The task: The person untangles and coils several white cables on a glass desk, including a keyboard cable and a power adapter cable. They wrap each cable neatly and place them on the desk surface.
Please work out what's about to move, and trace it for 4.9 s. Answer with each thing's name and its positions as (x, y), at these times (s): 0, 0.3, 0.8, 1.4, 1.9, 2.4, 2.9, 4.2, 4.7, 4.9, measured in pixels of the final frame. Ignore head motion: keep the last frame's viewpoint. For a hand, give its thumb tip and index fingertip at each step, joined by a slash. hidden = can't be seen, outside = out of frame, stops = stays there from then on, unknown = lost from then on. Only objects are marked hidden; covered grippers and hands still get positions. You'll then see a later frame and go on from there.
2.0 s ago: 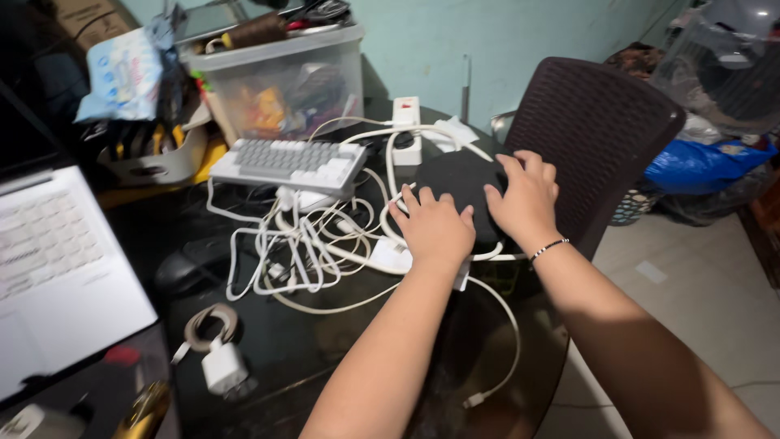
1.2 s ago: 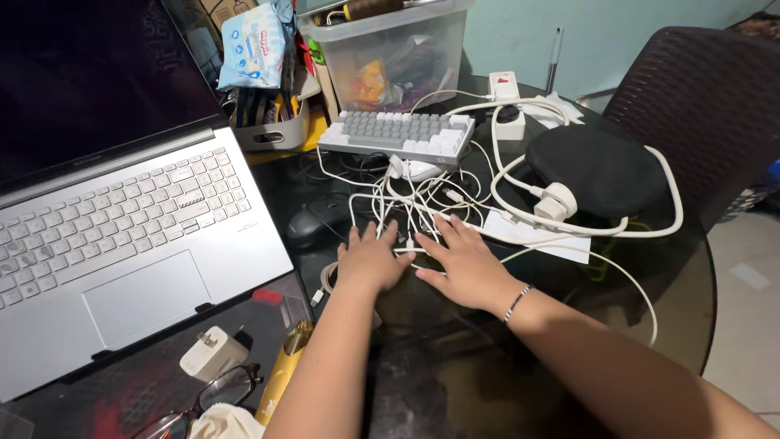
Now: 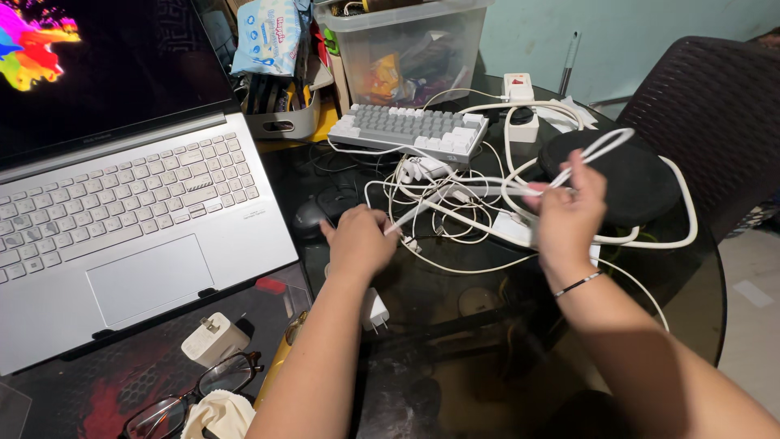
white keyboard cable with strap: (475, 185) (468, 161) (406, 155) (403, 251) (404, 236) (414, 209) (483, 266) (552, 150) (631, 322) (556, 279)
left hand: (398, 232)/(389, 232) (356, 166)/(357, 194) (117, 141)/(165, 174) (373, 203)/(369, 217) (281, 187)/(264, 201) (310, 172)/(298, 191) (386, 191)/(361, 172) (367, 165)/(373, 188) (364, 208)/(340, 190) (480, 179)/(483, 165)
right hand: (552, 188)/(574, 149) (586, 171)/(609, 139) (617, 172)/(601, 179) (468, 208)/(461, 189) (426, 178)/(431, 174) (448, 147)/(438, 144) (646, 143)/(624, 127) unknown

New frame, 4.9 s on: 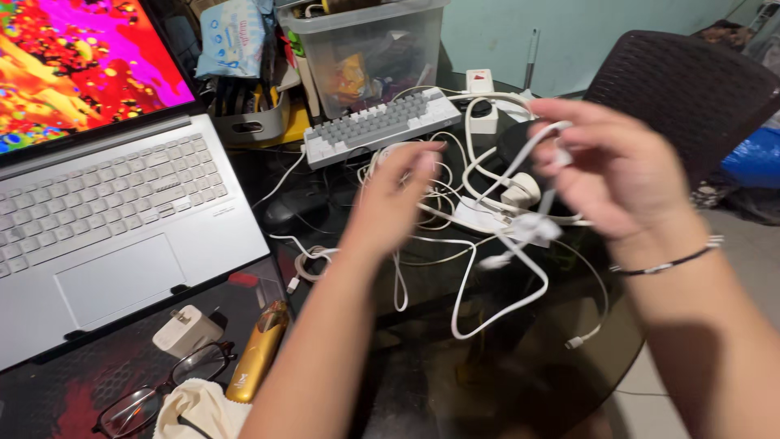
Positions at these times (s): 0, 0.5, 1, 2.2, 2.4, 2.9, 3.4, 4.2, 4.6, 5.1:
white keyboard cable with strap: (506, 250) (435, 246) (441, 242) (431, 242) (414, 232) (414, 207) (368, 183) (419, 212) (406, 219) (399, 224)
left hand: (434, 162)/(439, 150) (381, 163)/(396, 175) (372, 177)/(387, 182) (356, 176)/(371, 177) (339, 165)/(359, 148) (340, 147)/(343, 130) (253, 134)/(233, 129) (428, 159)/(419, 153) (366, 145)/(383, 157) (360, 141)/(389, 162)
right hand: (575, 132)/(543, 112) (456, 209)/(435, 202) (468, 190)/(457, 186) (443, 213)/(424, 209) (440, 254)/(438, 221) (498, 167)/(477, 168) (488, 190)/(488, 190) (438, 191)/(433, 185) (440, 190)/(438, 204) (460, 159)/(437, 157)

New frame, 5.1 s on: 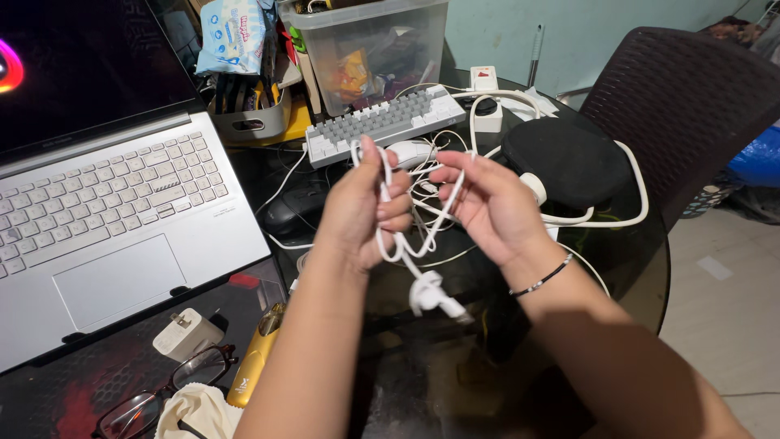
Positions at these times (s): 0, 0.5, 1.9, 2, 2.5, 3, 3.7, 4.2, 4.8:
white keyboard cable with strap: (402, 226) (386, 198) (405, 217) (404, 208) (337, 194) (323, 203) (397, 194) (383, 199) (381, 188)
left hand: (363, 139)/(393, 161) (400, 154)/(414, 166) (379, 139)/(399, 150) (370, 144)/(378, 160) (269, 142)/(294, 157) (254, 127)/(282, 126) (413, 149)/(408, 168) (349, 129)/(376, 164) (404, 158)/(408, 177)
right hand: (466, 159)/(442, 156) (432, 183)/(429, 171) (456, 210)/(438, 208) (444, 226)/(431, 225) (491, 215)/(481, 206) (515, 189)/(500, 187) (489, 173)/(483, 160) (428, 220)/(424, 196) (421, 175)/(413, 142)

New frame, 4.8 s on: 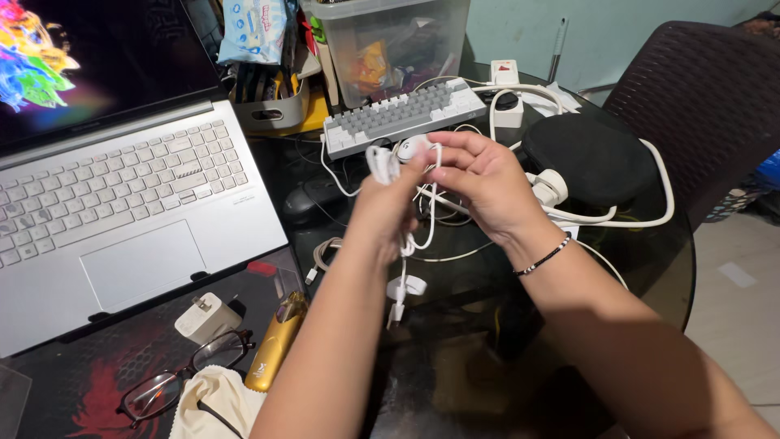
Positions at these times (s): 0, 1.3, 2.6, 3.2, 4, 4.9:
white keyboard cable with strap: (396, 183) (587, 266) (546, 177) (509, 187) (500, 170) (527, 219)
small grey and white keyboard: (403, 116) (400, 124) (407, 136) (410, 135) (457, 168) (454, 167)
left hand: (420, 154)/(424, 173) (600, 258)/(578, 238) (440, 227)/(437, 218) (430, 204)/(427, 188) (433, 192)/(437, 185) (424, 229)/(427, 226)
right hand: (438, 171)/(429, 137) (501, 228)/(473, 205) (537, 155)/(519, 174) (492, 198)/(486, 207) (484, 155)/(479, 180) (529, 188)/(491, 214)

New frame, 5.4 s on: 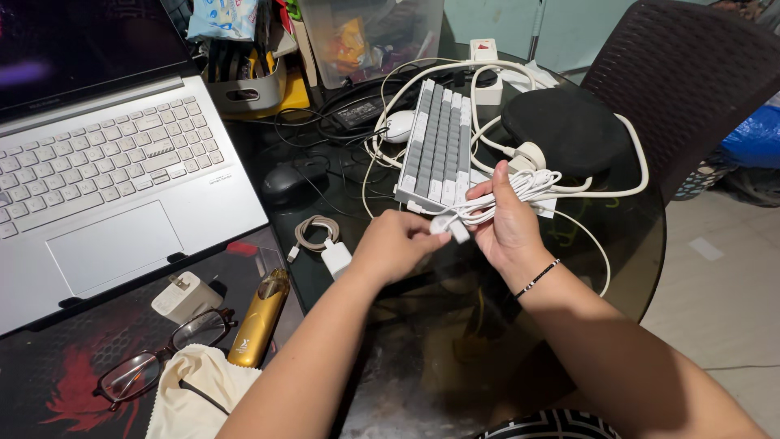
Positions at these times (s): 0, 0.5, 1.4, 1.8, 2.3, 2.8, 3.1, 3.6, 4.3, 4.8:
white keyboard cable with strap: (506, 199) (501, 197) (501, 198) (496, 196) (480, 187) (453, 195) (421, 179) (396, 174) (411, 174) (441, 180)
left hand: (448, 241)/(430, 241) (450, 231)/(446, 239) (449, 217)/(445, 212) (433, 222)/(422, 202) (458, 224)/(454, 179) (446, 223)/(449, 194) (440, 208)/(447, 193) (430, 207)/(435, 198) (433, 205)/(433, 201) (447, 210)/(448, 177)
right hand: (506, 165)/(480, 196) (491, 170)/(479, 199) (483, 175)/(471, 204) (487, 172)/(471, 207) (449, 186)/(433, 195) (468, 187)/(450, 169) (447, 221)/(434, 191) (437, 173)/(433, 178) (429, 201)/(415, 172) (424, 184)/(425, 188)

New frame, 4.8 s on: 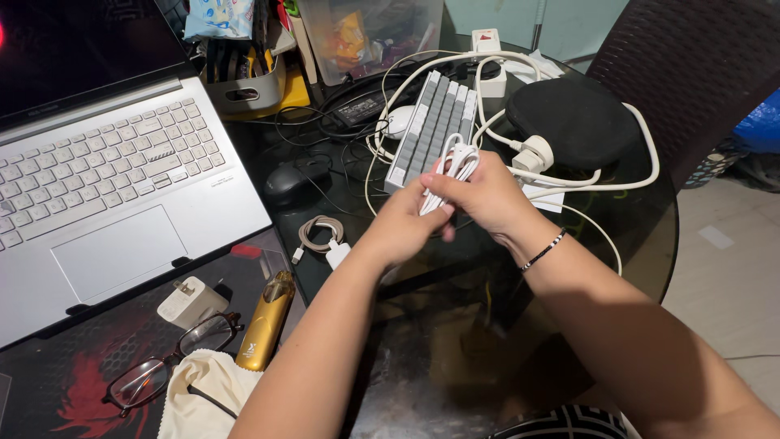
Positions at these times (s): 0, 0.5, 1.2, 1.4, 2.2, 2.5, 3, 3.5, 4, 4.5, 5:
white keyboard cable with strap: (447, 177) (419, 172) (426, 170) (435, 177) (405, 169) (408, 169) (414, 165) (449, 202) (475, 206) (417, 172) (408, 166)
left hand: (454, 207)/(454, 173) (431, 188)/(443, 177) (437, 194)/(444, 188) (444, 207)/(453, 194) (416, 186)/(421, 180) (406, 182)/(418, 171) (411, 164)/(421, 180) (451, 208)/(451, 206) (478, 228)/(476, 212) (433, 196)/(441, 195) (411, 169)/(427, 170)
right hand: (430, 181)/(431, 186) (442, 195)/(431, 180) (451, 201)/(449, 178) (457, 211)/(460, 188) (512, 219)/(482, 189) (512, 181)/(494, 168) (500, 184)/(492, 164) (462, 199)/(443, 187) (444, 166)/(428, 158) (454, 178)/(450, 182) (446, 187)/(449, 200)

